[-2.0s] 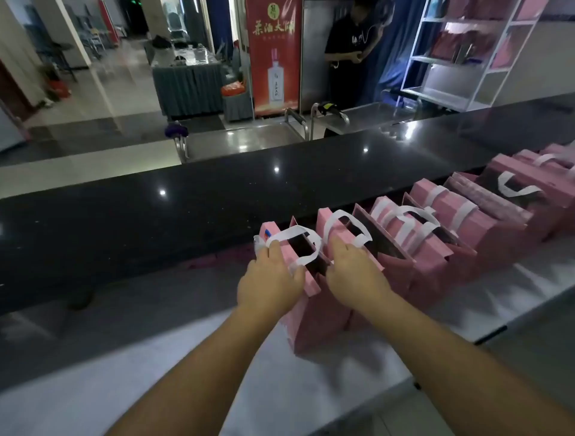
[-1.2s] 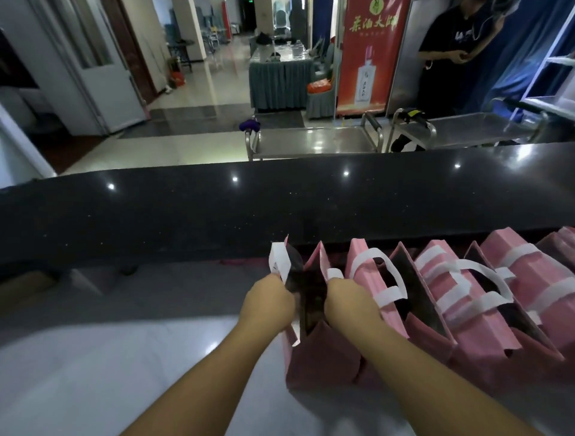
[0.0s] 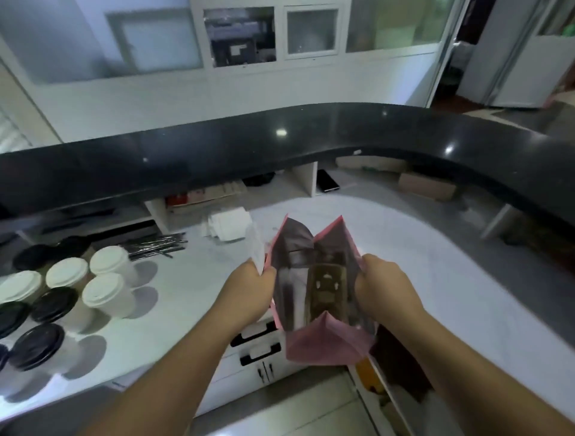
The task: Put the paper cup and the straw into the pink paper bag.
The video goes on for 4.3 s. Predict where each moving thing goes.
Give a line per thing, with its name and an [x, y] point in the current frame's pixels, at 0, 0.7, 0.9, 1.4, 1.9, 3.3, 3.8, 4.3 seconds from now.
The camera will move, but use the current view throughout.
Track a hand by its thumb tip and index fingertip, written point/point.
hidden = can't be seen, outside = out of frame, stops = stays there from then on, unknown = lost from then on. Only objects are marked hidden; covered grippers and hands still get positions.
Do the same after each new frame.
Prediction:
pink paper bag with white handles: [319, 295] [194, 265] [181, 262] [155, 250] [171, 257] [178, 253] stops
paper cup with white lid: [113, 265] [113, 265] [113, 265] [113, 265] [116, 259] [192, 237] [201, 247] [173, 230]
left hand: [268, 264]/[271, 271] [137, 250]/[149, 251] [125, 251]/[136, 252] [114, 245]/[118, 229] [121, 263]/[107, 244] [186, 245]/[188, 225] [196, 249]/[195, 243] [154, 195]/[162, 192]
right hand: [362, 277]/[358, 274] [217, 239]/[224, 240] [206, 235]/[209, 236] [189, 230]/[193, 238] [189, 234]/[190, 244] [205, 230]/[210, 242] [205, 233]/[206, 239] [200, 225]/[206, 237]

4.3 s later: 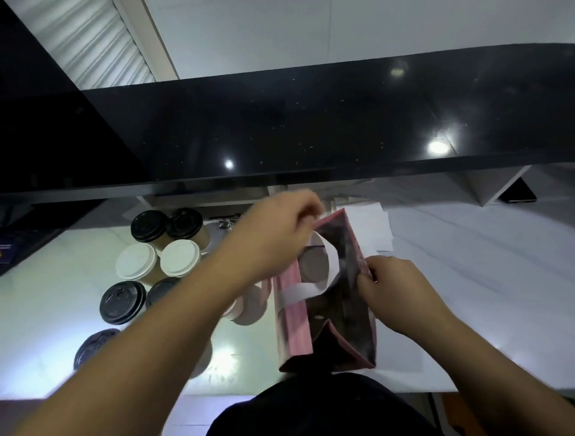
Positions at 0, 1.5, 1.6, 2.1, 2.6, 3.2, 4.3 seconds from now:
pink paper bag with white handles: [323, 297] [324, 299] [322, 299] [311, 299] [310, 297] [320, 290] [320, 287]
paper cup with white lid: [235, 307] [331, 293] [330, 299] [329, 321] [330, 329] [319, 308] [319, 308]
left hand: [311, 215]/[325, 213] [331, 317]/[339, 257] [327, 320]/[335, 273] [316, 315]/[337, 288] [314, 318]/[332, 302] [246, 211]/[249, 214] [257, 239]/[263, 238]

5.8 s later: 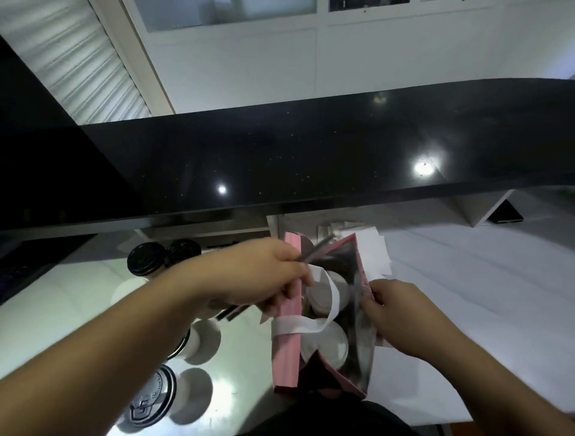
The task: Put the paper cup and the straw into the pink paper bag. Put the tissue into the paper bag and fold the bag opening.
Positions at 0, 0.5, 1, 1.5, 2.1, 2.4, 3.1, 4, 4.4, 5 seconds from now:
pink paper bag with white handles: [323, 316] [332, 326] [341, 319] [326, 319] [342, 296] [338, 312] [337, 308] [333, 287] [332, 293] [332, 310]
wrapped black straws: [279, 274] [351, 322] hidden hidden hidden hidden hidden hidden hidden hidden
white tissue: [371, 251] [371, 251] [371, 251] [371, 251] [371, 251] [371, 251] [371, 251] [356, 249] [359, 244] [369, 271]
left hand: [305, 268]/[311, 285] [351, 297]/[356, 312] [344, 310]/[331, 266] [283, 283]/[282, 293] [316, 242]/[318, 248] [306, 251]/[319, 256] [300, 284]/[305, 258] [278, 250]/[290, 245] [274, 249]/[284, 242] [279, 242]/[292, 240]
right hand: [362, 288]/[376, 315] [379, 294]/[389, 317] [382, 292]/[395, 318] [369, 314]/[394, 341] [367, 337]/[365, 353] [332, 390]/[318, 392] [386, 254]/[378, 249] [367, 255]/[361, 248] [371, 241]/[370, 241] [381, 265]/[367, 258]

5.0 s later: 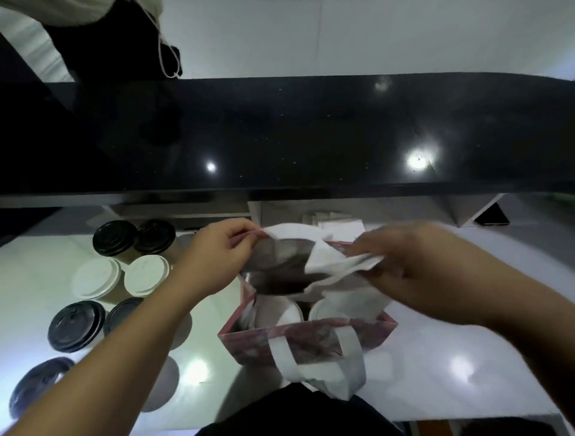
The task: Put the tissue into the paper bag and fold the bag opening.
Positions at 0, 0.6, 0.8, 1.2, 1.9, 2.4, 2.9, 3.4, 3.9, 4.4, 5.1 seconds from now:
white tissue: [346, 277] [277, 313] [278, 313] [293, 318] hidden hidden hidden hidden hidden hidden hidden
left hand: [255, 233]/[269, 232] [261, 234]/[272, 239] [262, 241]/[273, 244] [232, 270]/[224, 254] [244, 321]/[252, 297] [244, 313]/[250, 302] [245, 317]/[268, 300] [296, 315]/[302, 294] [301, 295]/[301, 287] [309, 296]/[312, 288] [237, 285]/[254, 273]
right hand: [359, 272]/[346, 262] [300, 310]/[297, 300] [300, 311]/[298, 296] [351, 303]/[345, 301] [363, 312]/[347, 307] [362, 304]/[358, 281] [352, 296]/[343, 281] [324, 300]/[320, 287] [346, 294]/[341, 282] [358, 297]/[353, 290] [363, 297]/[359, 292]

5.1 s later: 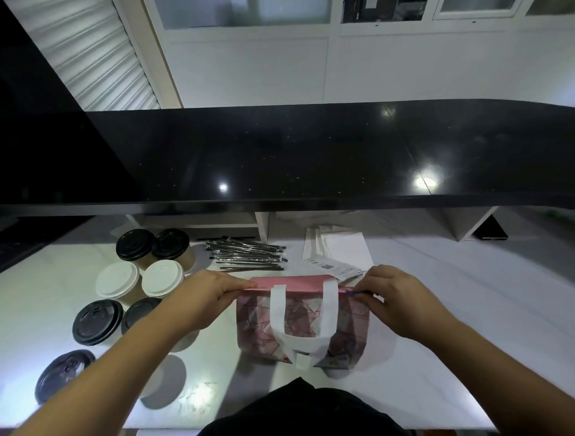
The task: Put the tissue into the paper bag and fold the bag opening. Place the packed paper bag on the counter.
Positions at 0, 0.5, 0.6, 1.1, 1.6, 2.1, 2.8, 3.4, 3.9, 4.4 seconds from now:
pink paper bag with white handles: [303, 321] [303, 322] [307, 321] [303, 235] [253, 135] [210, 126] [207, 121] stops
left hand: [243, 284]/[259, 274] [251, 288]/[256, 273] [247, 283]/[251, 263] [228, 227]/[227, 190] [208, 135]/[201, 107] [164, 119]/[173, 105] [179, 150]/[181, 127] [371, 300]/[379, 272] outside unknown
right hand: [358, 297]/[354, 293] [339, 306]/[327, 289] [329, 297]/[319, 283] [308, 139]/[339, 161] [237, 48]/[245, 54] [191, 50]/[190, 56] [204, 115]/[212, 96] [413, 326]/[435, 300] outside unknown

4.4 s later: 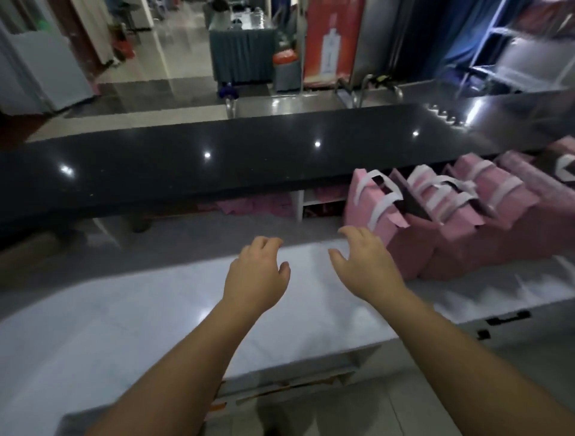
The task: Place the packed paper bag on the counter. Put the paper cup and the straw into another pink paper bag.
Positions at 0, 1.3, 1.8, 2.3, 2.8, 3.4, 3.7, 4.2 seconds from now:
pink paper bag with white handles: [389, 225] [381, 222] [263, 312] outside outside hidden hidden hidden
left hand: [285, 258]/[280, 238] [346, 204]/[350, 202] [196, 326]/[208, 317] outside unknown
right hand: [335, 249]/[343, 232] [404, 199]/[402, 198] [290, 257]/[286, 266] outside outside unknown

